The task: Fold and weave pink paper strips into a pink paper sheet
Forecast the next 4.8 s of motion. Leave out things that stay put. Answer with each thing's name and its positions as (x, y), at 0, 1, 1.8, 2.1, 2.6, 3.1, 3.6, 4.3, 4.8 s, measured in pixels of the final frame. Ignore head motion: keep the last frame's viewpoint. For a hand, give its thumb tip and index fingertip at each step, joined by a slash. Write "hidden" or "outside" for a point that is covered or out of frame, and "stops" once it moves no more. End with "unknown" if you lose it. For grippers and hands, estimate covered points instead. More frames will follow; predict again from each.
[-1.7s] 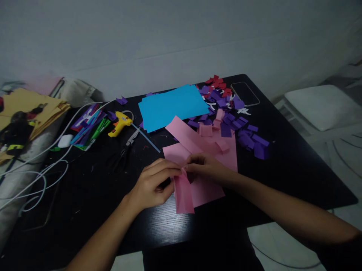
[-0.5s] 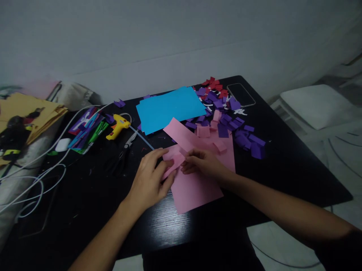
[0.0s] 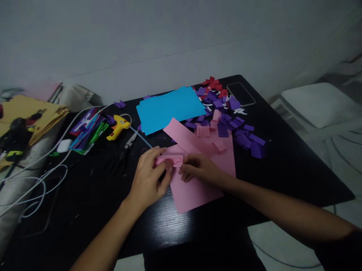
small folded pink paper piece: (170, 160) (173, 162) (172, 161) (171, 147) (168, 151) (171, 152) (177, 154) (181, 153) (182, 151)
left hand: (169, 168)/(172, 164) (172, 169)/(177, 167) (171, 168)/(176, 161) (164, 161)/(153, 146) (175, 164)/(173, 170) (175, 166)/(172, 173) (175, 167)/(173, 174) (176, 168)/(177, 174) (179, 165)/(178, 171)
right hand: (179, 169)/(182, 169) (176, 168)/(181, 174) (177, 167)/(181, 173) (180, 161)/(180, 165) (178, 165)/(180, 170) (180, 169)/(178, 165) (180, 168)/(179, 160) (181, 168)/(183, 169) (181, 167)/(186, 171)

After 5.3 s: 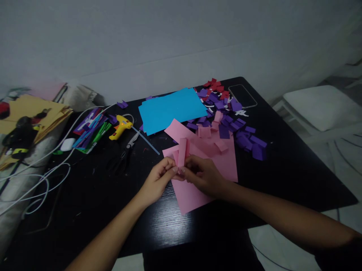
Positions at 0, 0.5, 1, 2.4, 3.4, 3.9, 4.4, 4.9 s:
small folded pink paper piece: (182, 153) (185, 153) (183, 152) (177, 152) (179, 153) (179, 152) (177, 153) (174, 157)
left hand: (180, 166)/(176, 172) (179, 165)/(177, 170) (179, 163)/(176, 169) (179, 168)/(175, 171) (180, 168)/(176, 170) (179, 167)/(175, 160) (176, 164)/(175, 159) (175, 165)/(174, 163)
right hand: (180, 169)/(185, 173) (181, 168)/(186, 172) (180, 170)/(182, 173) (182, 167)/(180, 169) (183, 168)/(178, 170) (182, 168)/(179, 172) (184, 171)/(177, 174) (182, 168)/(187, 150)

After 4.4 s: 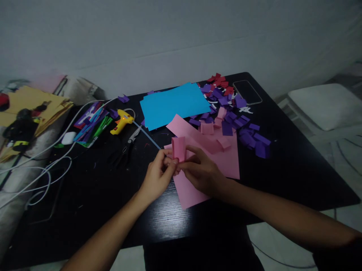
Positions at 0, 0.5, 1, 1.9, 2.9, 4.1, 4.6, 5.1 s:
small folded pink paper piece: (179, 149) (176, 153) (183, 158) (192, 172) (190, 174) (177, 184) (175, 181) (182, 181)
left hand: (178, 160)/(177, 155) (177, 161)/(175, 158) (176, 162)/(173, 164) (176, 165)/(177, 166) (177, 165)/(178, 165) (178, 170)/(178, 169) (179, 169)/(179, 168) (174, 167)/(179, 167)
right hand: (185, 167)/(179, 170) (184, 164)/(189, 146) (183, 172)/(182, 148) (185, 161)/(180, 160) (182, 163)/(180, 161) (183, 168)/(181, 169) (180, 169)/(181, 167) (182, 164)/(176, 159)

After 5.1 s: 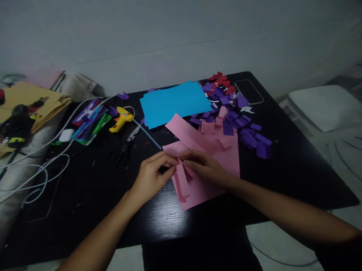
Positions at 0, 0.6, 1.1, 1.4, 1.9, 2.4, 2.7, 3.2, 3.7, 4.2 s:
small folded pink paper piece: (182, 180) (180, 184) (176, 184) (179, 184) (180, 190) (177, 184) (187, 178) (189, 188) (187, 187) (186, 189)
left hand: (174, 166)/(179, 166) (180, 169)/(183, 167) (180, 168)/(182, 167) (178, 166)/(180, 166) (177, 171)/(173, 169) (178, 173)/(178, 172) (178, 169)/(177, 170) (178, 180)/(178, 180) stops
right hand: (182, 163)/(176, 158) (181, 163)/(178, 163) (180, 164)/(178, 163) (181, 163)/(179, 161) (185, 178)/(175, 176) (184, 177)/(178, 172) (182, 177)/(179, 171) (184, 180)/(179, 175) (183, 181)/(179, 176) (185, 181)/(179, 178)

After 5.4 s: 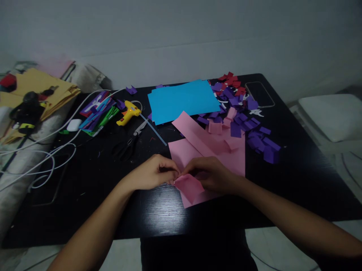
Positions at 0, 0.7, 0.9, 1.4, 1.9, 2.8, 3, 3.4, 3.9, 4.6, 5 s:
small folded pink paper piece: (189, 187) (186, 197) (189, 194) (189, 194) (189, 193) (192, 172) (191, 174) (195, 171) (193, 172) (188, 180) (187, 183)
left hand: (176, 178)/(180, 182) (180, 182)/(181, 184) (181, 181)/(181, 183) (182, 181)/(181, 184) (183, 180)/(182, 183) (178, 169)/(184, 166) (178, 168)/(185, 163) (180, 167)/(186, 163) (175, 172)/(184, 158) (183, 170)/(182, 173) (180, 174)/(181, 175)
right hand: (189, 182)/(183, 178) (186, 186)/(182, 179) (186, 182)/(182, 178) (185, 181)/(181, 179) (186, 181)/(183, 180) (189, 168)/(190, 161) (188, 168)/(190, 162) (190, 169)/(190, 160) (189, 168)/(188, 163) (187, 174)/(184, 170) (186, 176)/(182, 172)

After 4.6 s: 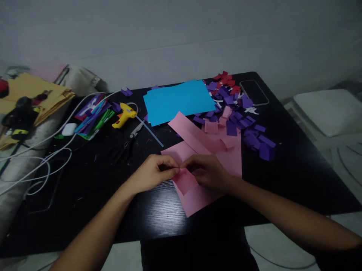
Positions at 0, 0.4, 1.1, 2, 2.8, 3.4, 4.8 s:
small folded pink paper piece: (185, 181) (185, 183) (184, 185) (184, 187) (185, 172) (190, 174) (188, 169)
left hand: (180, 171)/(179, 174) (178, 174)/(178, 176) (178, 178)/(179, 180) (172, 178)/(176, 181) (169, 178)/(182, 167) (174, 170)/(180, 170) (176, 166)/(180, 164)
right hand: (185, 174)/(181, 170) (183, 177)/(180, 173) (184, 180)/(181, 176) (181, 181)/(180, 177) (182, 174)/(183, 166) (188, 173)/(188, 168) (189, 166)/(187, 166)

